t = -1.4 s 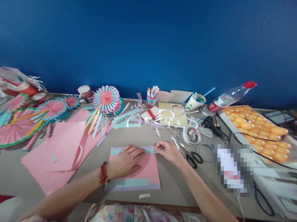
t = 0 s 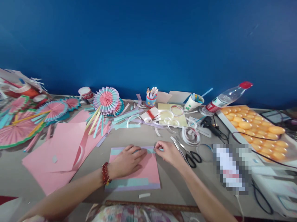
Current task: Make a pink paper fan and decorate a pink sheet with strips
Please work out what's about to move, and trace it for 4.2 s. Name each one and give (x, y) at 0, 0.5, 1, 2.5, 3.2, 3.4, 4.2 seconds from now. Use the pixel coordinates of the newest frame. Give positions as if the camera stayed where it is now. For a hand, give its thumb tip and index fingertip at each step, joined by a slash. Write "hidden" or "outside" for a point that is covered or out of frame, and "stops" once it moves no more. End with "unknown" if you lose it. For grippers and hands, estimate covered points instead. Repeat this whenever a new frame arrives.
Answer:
left hand: (141, 166)/(147, 155) (143, 166)/(147, 155) (149, 162)/(152, 152) (150, 155)/(148, 152) (145, 151)/(148, 151) (145, 151)/(151, 150) (149, 153)/(152, 153)
right hand: (156, 149)/(156, 152) (157, 149)/(157, 151) (160, 151)/(157, 150) (155, 146)/(153, 148) (164, 155)/(157, 151) (163, 162)/(153, 154) (161, 161)/(153, 153)

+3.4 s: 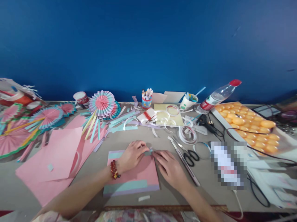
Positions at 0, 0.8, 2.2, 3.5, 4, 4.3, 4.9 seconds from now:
short light blue paper strip: (148, 152) (148, 150) (148, 149) (146, 151) (145, 152) (140, 150) (140, 151)
left hand: (143, 152)/(149, 151) (146, 155)/(150, 154) (147, 154)/(149, 154) (145, 155)/(151, 152) (143, 156)/(150, 147) (133, 154)/(138, 154) (133, 155)/(139, 154)
right hand: (161, 162)/(151, 155) (159, 162)/(151, 154) (155, 162)/(152, 153) (157, 168)/(153, 159) (152, 161)/(151, 152) (145, 158)/(144, 149) (142, 155)/(143, 151)

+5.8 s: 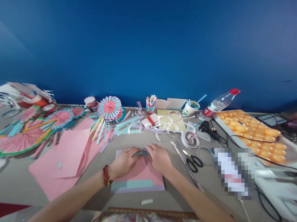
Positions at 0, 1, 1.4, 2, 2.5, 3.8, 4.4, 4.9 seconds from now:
short light blue paper strip: (143, 153) (159, 150) (166, 152) (166, 156) (169, 157) (153, 165) (162, 173) (158, 181)
left hand: (136, 158)/(143, 156) (145, 156)/(150, 153) (153, 157)/(155, 156) (154, 157)/(159, 153) (152, 160)/(157, 156) (149, 167)/(147, 167) (156, 174)/(158, 173) (146, 185)/(149, 186)
right hand: (150, 154)/(147, 151) (163, 153)/(157, 145) (167, 151)/(166, 149) (168, 155)/(167, 157) (176, 158)/(174, 159) (155, 161)/(153, 156) (161, 176)/(160, 174) (163, 178)/(163, 180)

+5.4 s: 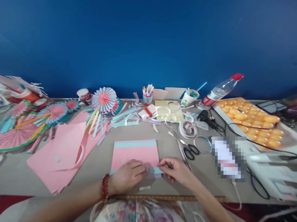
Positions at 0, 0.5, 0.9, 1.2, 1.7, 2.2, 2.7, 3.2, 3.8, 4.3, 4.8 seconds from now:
left hand: (144, 177)/(147, 174) (144, 177)/(148, 174) (144, 178)/(150, 173) (144, 177)/(150, 172) (144, 178)/(150, 173) (144, 178)/(150, 173) (144, 178)/(150, 173) (145, 178)/(150, 173) (151, 189)/(157, 172) (153, 178)/(154, 175) (151, 178)/(155, 173)
right hand: (159, 168)/(159, 169) (160, 168)/(159, 169) (160, 168)/(159, 169) (160, 168)/(159, 170) (160, 168)/(159, 170) (162, 169)/(161, 168) (163, 167)/(162, 169) (163, 167)/(161, 168) (166, 168)/(162, 166) (166, 174)/(161, 164) (167, 180)/(159, 171)

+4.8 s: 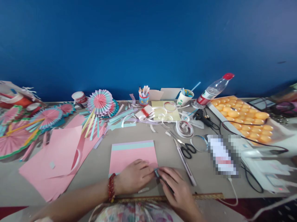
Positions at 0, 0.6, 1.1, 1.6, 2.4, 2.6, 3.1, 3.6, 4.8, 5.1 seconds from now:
right hand: (165, 181)/(157, 172) (167, 180)/(159, 173) (168, 180)/(159, 172) (167, 180)/(157, 172) (168, 180)/(157, 170) (167, 180)/(157, 170) (167, 180)/(157, 172) (166, 180)/(157, 172) (165, 184)/(159, 177) (158, 178)/(158, 167)

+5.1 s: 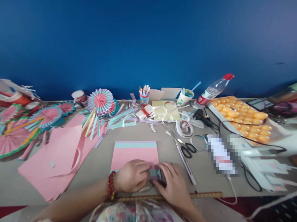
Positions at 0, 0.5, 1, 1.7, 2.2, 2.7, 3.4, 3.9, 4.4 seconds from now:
pink sheet with blue and lilac borders: (135, 160) (135, 160) (135, 160) (130, 150) (127, 149) stops
short light blue paper strip: (155, 173) (153, 173) (152, 172) (148, 153) (146, 150) (151, 147) (152, 146) (154, 144) (154, 146)
left hand: (147, 179)/(149, 177) (148, 178)/(150, 177) (149, 179)/(152, 176) (145, 159)/(149, 155) (141, 157)/(145, 152) (144, 157)/(148, 149) (147, 155)/(150, 146) (147, 156)/(150, 146) (148, 160)/(153, 150)
right hand: (158, 177)/(158, 167) (159, 174)/(155, 165) (162, 175)/(156, 164) (162, 162)/(155, 153) (149, 150)/(147, 148) (157, 147)/(152, 142) (155, 142)/(153, 142) (160, 144)/(156, 143) (162, 145)/(158, 143)

